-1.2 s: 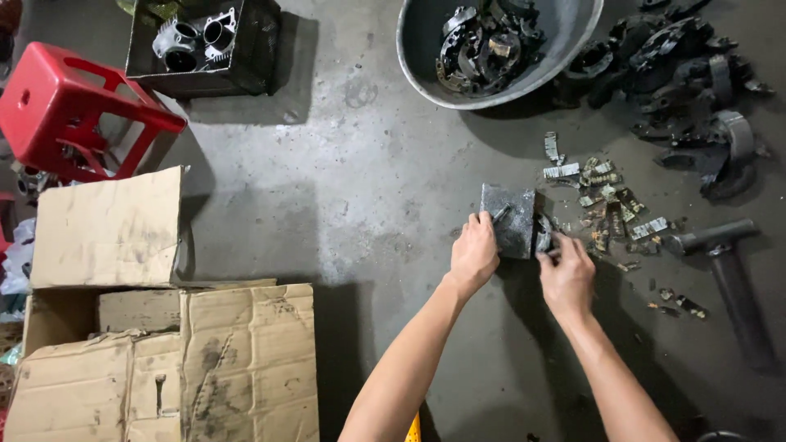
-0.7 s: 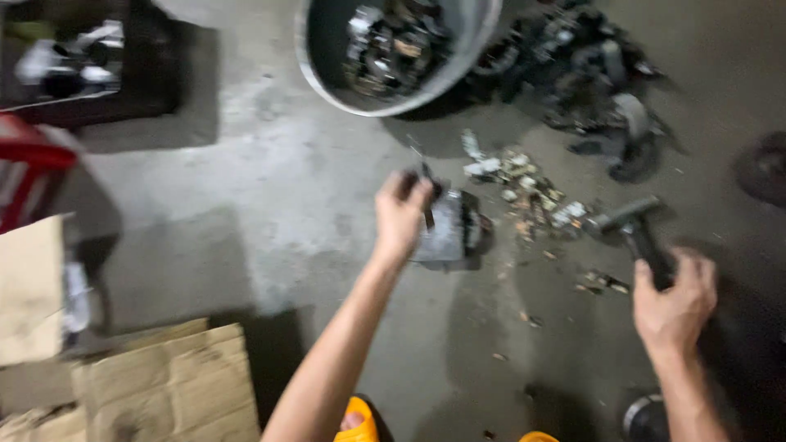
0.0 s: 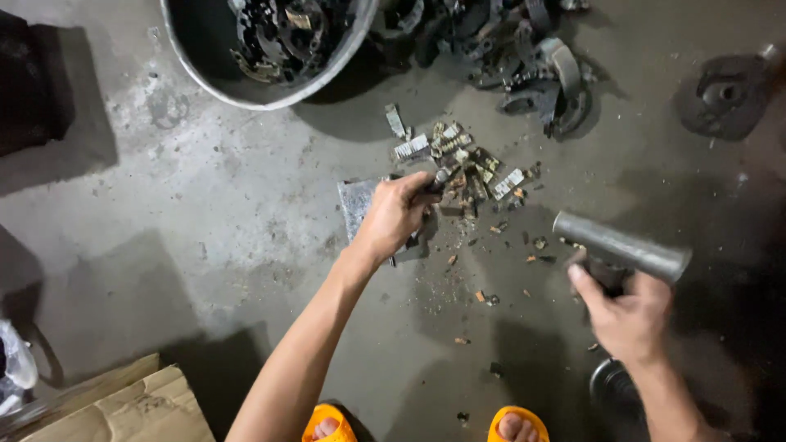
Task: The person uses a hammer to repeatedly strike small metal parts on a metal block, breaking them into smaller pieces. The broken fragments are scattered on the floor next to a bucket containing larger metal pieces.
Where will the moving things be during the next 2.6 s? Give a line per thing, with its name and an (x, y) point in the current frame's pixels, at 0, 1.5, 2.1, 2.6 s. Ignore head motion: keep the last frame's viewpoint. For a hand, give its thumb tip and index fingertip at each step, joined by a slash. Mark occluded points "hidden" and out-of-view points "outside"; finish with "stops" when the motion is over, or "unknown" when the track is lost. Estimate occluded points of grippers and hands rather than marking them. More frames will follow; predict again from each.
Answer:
T-shaped metal hammer: (613, 262) (556, 169) (496, 199) (524, 216)
thin metal chisel: (435, 184) (441, 189) (433, 221) (418, 222)
left hand: (431, 201)/(431, 198) (442, 204)/(449, 194) (425, 231)/(439, 221) (414, 236)/(420, 223)
right hand: (576, 275)/(594, 243) (543, 200)/(549, 158) (498, 223)/(496, 205) (518, 241)/(519, 213)

